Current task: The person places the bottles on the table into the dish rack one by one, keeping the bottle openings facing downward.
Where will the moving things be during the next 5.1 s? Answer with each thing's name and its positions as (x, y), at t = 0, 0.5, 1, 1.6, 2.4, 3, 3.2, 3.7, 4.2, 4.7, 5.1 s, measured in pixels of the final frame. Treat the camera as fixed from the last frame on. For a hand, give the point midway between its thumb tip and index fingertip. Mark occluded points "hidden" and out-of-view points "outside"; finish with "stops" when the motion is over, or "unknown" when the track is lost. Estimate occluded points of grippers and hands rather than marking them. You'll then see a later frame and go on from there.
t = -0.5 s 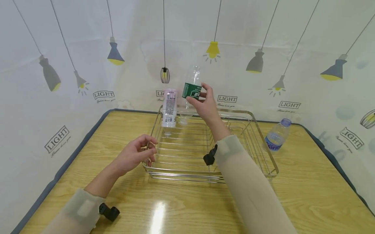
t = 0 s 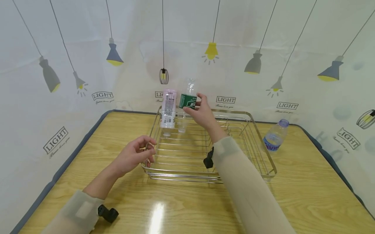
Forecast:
right hand: (191, 101) (189, 104) (188, 106) (188, 109) (189, 108) (193, 102) (197, 98) (201, 85) (223, 82) (262, 95) (292, 106)

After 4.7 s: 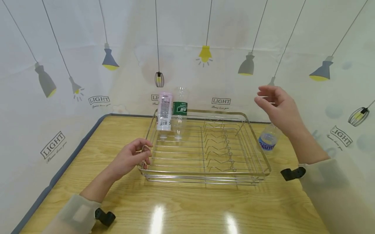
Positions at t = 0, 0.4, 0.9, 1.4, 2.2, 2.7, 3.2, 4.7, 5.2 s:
small clear bottle with blue and purple label: (270, 136) (270, 136) (270, 136) (270, 136) (270, 135) (279, 126) (281, 116) (224, 130) (214, 136)
left hand: (154, 149) (154, 149) (154, 149) (154, 149) (154, 148) (153, 146) (145, 143) (193, 132) (205, 134)
right hand: (255, 95) (284, 105) (283, 122) (274, 128) (267, 132) (276, 123) (277, 115) (221, 129) (214, 137)

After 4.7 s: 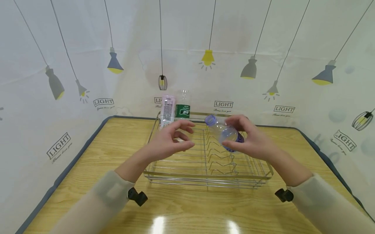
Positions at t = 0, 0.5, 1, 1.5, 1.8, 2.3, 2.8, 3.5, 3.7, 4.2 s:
small clear bottle with blue and purple label: (225, 133) (215, 139) (210, 140) (203, 137) (203, 136) (204, 135) (203, 133) stops
left hand: (195, 134) (207, 137) (206, 139) (194, 136) (192, 138) (196, 138) (198, 135) (196, 132) stops
right hand: (223, 132) (216, 139) (212, 141) (218, 132) (218, 130) (215, 125) (212, 121) (206, 122) stops

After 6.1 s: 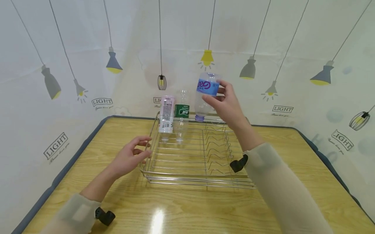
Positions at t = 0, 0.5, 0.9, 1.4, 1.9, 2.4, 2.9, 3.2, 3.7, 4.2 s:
small clear bottle with blue and purple label: (206, 96) (194, 94) (190, 96) (194, 100) (198, 108) (197, 115) (196, 118) stops
right hand: (209, 89) (197, 89) (194, 90) (198, 94) (201, 102) (199, 109) (199, 112) (199, 112) (200, 111) (207, 97)

